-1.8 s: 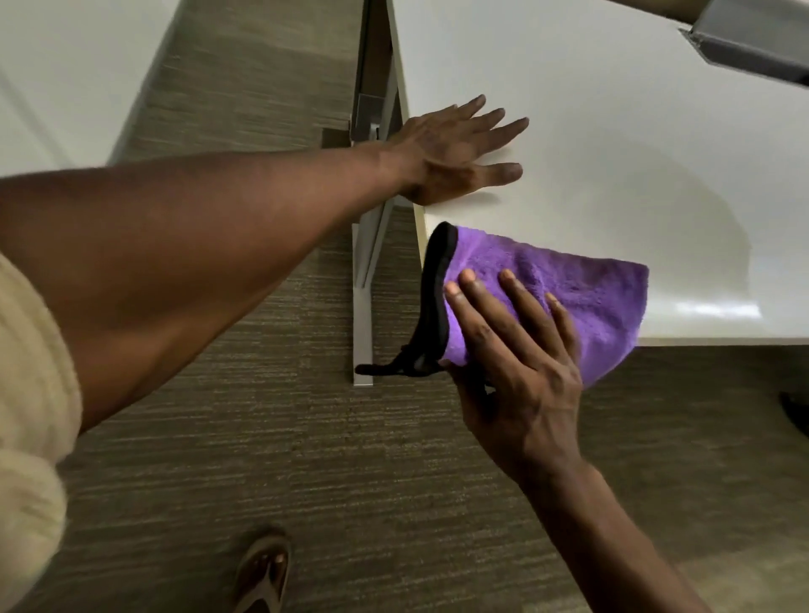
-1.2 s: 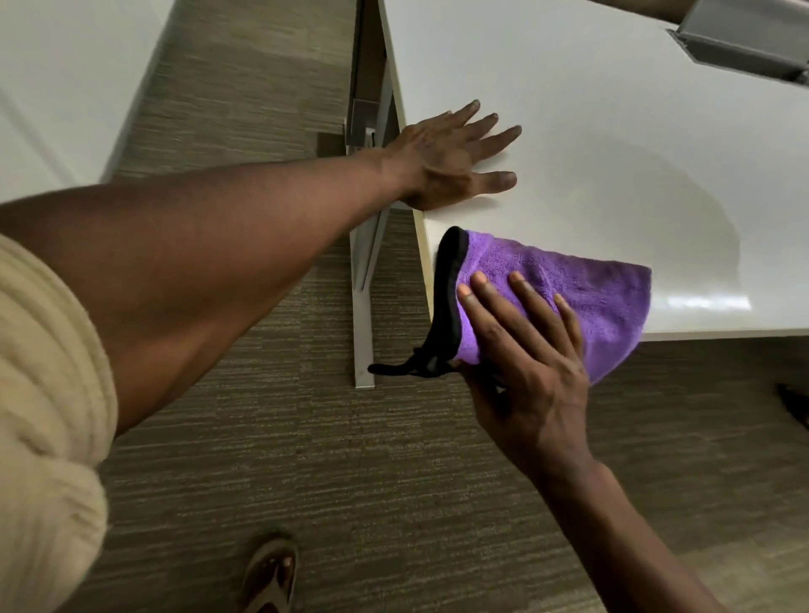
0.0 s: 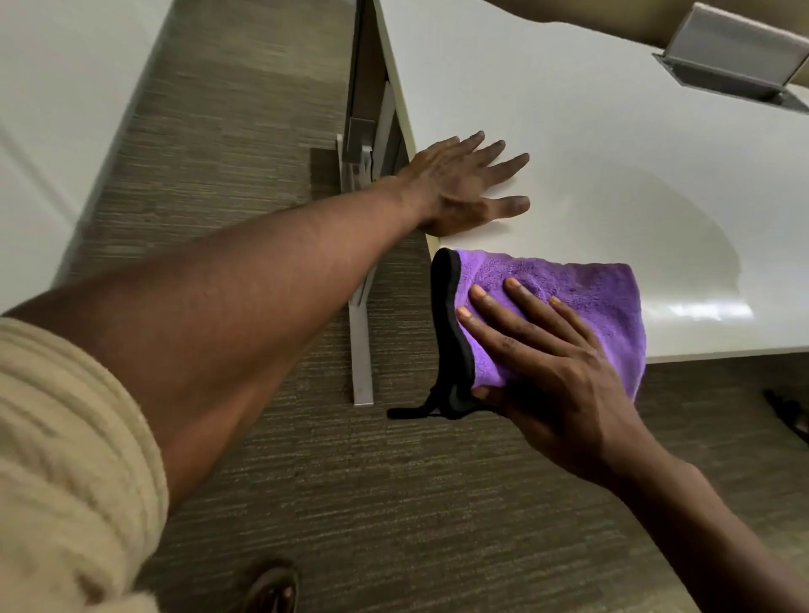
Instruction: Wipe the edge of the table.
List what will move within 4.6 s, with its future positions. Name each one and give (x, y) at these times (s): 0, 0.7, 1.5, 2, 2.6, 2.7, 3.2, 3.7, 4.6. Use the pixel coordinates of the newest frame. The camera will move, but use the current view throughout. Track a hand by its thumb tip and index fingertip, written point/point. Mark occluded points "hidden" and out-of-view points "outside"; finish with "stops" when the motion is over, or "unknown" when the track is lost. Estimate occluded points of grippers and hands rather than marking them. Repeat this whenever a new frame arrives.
purple rag with black trim: (537, 326) (547, 327) (523, 323) (523, 337) (555, 325) (552, 324) (551, 324) (516, 324) (508, 322)
right hand: (476, 385)/(470, 307) (485, 387)/(494, 315) (455, 365)/(432, 336) (450, 375)/(439, 366) (509, 363)/(484, 299) (490, 369)/(477, 299) (501, 337)/(483, 293) (437, 317)/(434, 313) (422, 320)/(426, 317)

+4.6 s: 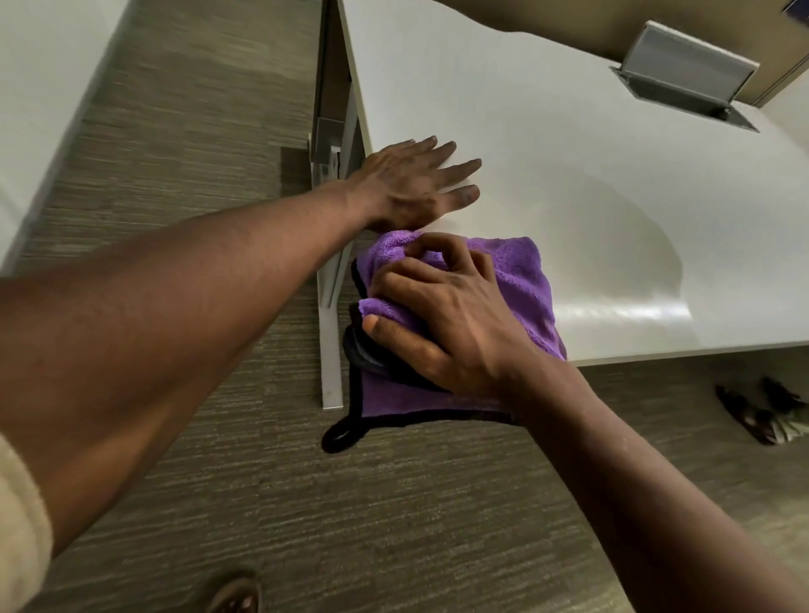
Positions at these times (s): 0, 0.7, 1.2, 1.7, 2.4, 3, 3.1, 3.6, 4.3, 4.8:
purple rag with black trim: (455, 326) (501, 329) (472, 338) (488, 325) (492, 339) (472, 325) (477, 332) (470, 322) (482, 321) (469, 341)
right hand: (368, 324)/(376, 322) (408, 382)/(424, 315) (393, 391)/(391, 323) (409, 370)/(406, 320) (400, 371)/(427, 307) (386, 362)/(397, 295) (397, 380)/(389, 318) (377, 338)/(397, 274) (487, 302)/(475, 310) (386, 360)/(426, 304)

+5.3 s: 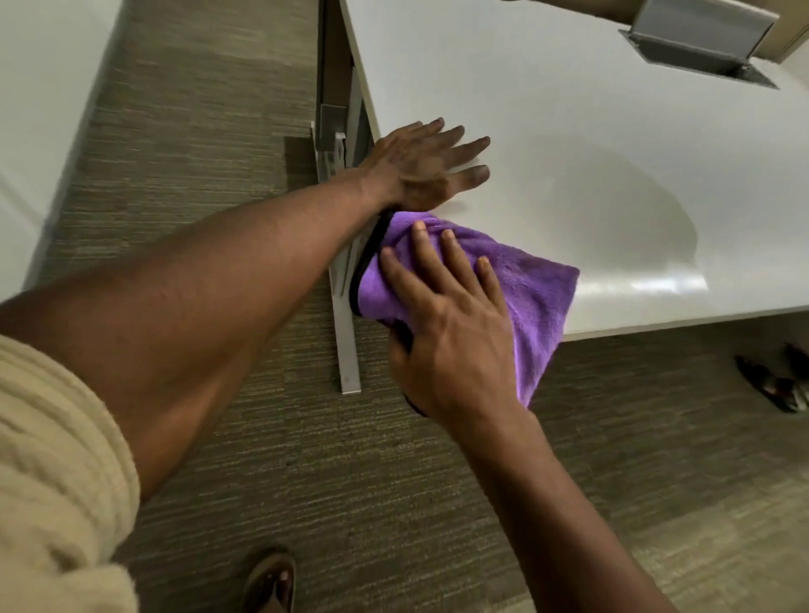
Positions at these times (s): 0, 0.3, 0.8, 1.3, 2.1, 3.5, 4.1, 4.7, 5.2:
purple rag with black trim: (468, 297) (470, 313) (471, 311) (472, 314) (476, 331) (460, 322) (467, 330) (461, 325) (472, 328)
right hand: (390, 322)/(387, 251) (415, 370)/(382, 330) (395, 334)/(410, 280) (451, 366)/(407, 330) (458, 385)/(422, 309) (401, 367)/(400, 336) (414, 388)/(399, 345) (406, 382)/(394, 334) (415, 392)/(403, 343)

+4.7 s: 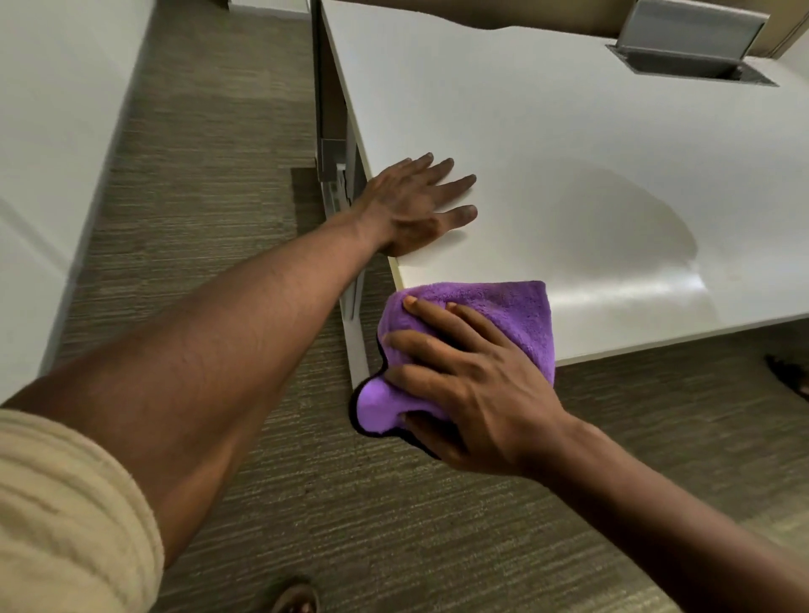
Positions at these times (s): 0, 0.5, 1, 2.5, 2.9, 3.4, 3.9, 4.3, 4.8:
purple rag with black trim: (458, 356) (468, 359) (465, 352) (436, 351) (444, 362) (455, 367) (551, 342) (551, 333) (502, 346)
left hand: (472, 210)/(469, 174) (472, 211)/(470, 174) (470, 213)/(469, 177) (456, 197)/(472, 158) (454, 194)/(467, 165) (456, 187)/(465, 158) (458, 189)/(465, 160) (460, 191)/(465, 163) (458, 196)/(466, 167)
right hand: (406, 416)/(393, 368) (415, 426)/(402, 377) (407, 411)/(398, 362) (372, 328)/(376, 291) (380, 373)/(376, 335) (380, 393)/(372, 354) (555, 290)/(562, 249) (581, 255)/(536, 255) (431, 338)/(453, 263)

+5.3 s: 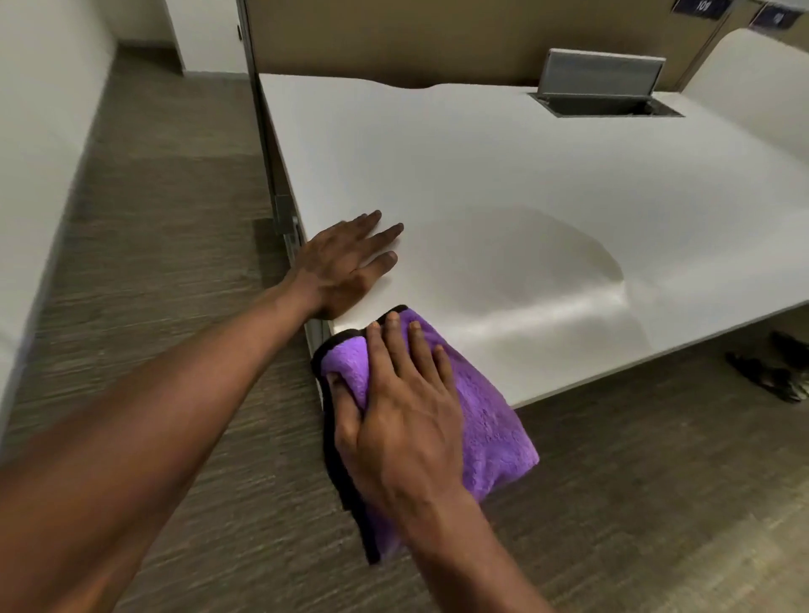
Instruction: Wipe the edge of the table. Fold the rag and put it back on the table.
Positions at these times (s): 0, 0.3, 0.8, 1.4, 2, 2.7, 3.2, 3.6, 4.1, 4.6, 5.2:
purple rag with black trim: (420, 427) (410, 421) (438, 329) (460, 289) (478, 266) (563, 245) (605, 274) (617, 303) (533, 235) (496, 281) (503, 332)
left hand: (392, 256)/(398, 226) (378, 243)/(383, 206) (365, 232)/(373, 196) (378, 252)/(376, 200) (414, 236)/(397, 188) (414, 240)/(394, 191) (424, 232)/(394, 180) (425, 226)/(392, 175) (418, 220)/(385, 171) (403, 187)/(356, 149) (396, 190)/(354, 165)
right hand: (338, 372)/(375, 316) (340, 425)/(347, 347) (376, 278)/(381, 236) (412, 243)/(422, 212) (435, 224)/(447, 203) (532, 212)/(541, 192) (566, 236)/(566, 207) (566, 277)/(557, 237) (483, 207)/(481, 185) (452, 244)/(438, 219) (450, 305)/(442, 266)

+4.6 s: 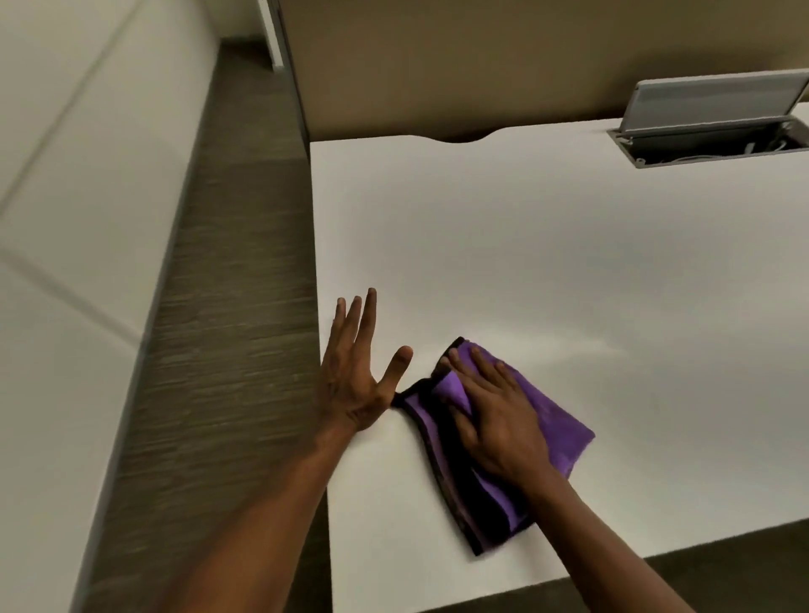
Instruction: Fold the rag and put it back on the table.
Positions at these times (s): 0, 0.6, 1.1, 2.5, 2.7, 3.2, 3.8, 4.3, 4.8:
purple rag with black trim: (493, 442) (478, 525) (428, 515) (457, 450) (464, 448) (462, 454) (459, 440) (456, 443) (452, 445)
left hand: (403, 344)/(366, 291) (396, 347)/(367, 300) (388, 339)/(363, 300) (414, 355)/(392, 322) (418, 387)/(396, 385) (410, 412)/(381, 430) (421, 502)/(417, 459) (387, 488)/(412, 456) (374, 510)/(402, 480)
right hand: (452, 398)/(448, 354) (432, 483)/(435, 426) (389, 475)/(405, 418) (399, 447)/(420, 361) (442, 441)/(448, 393) (525, 438)/(532, 435) (512, 520)/(496, 475) (526, 504)/(514, 480) (503, 558)/(496, 510)

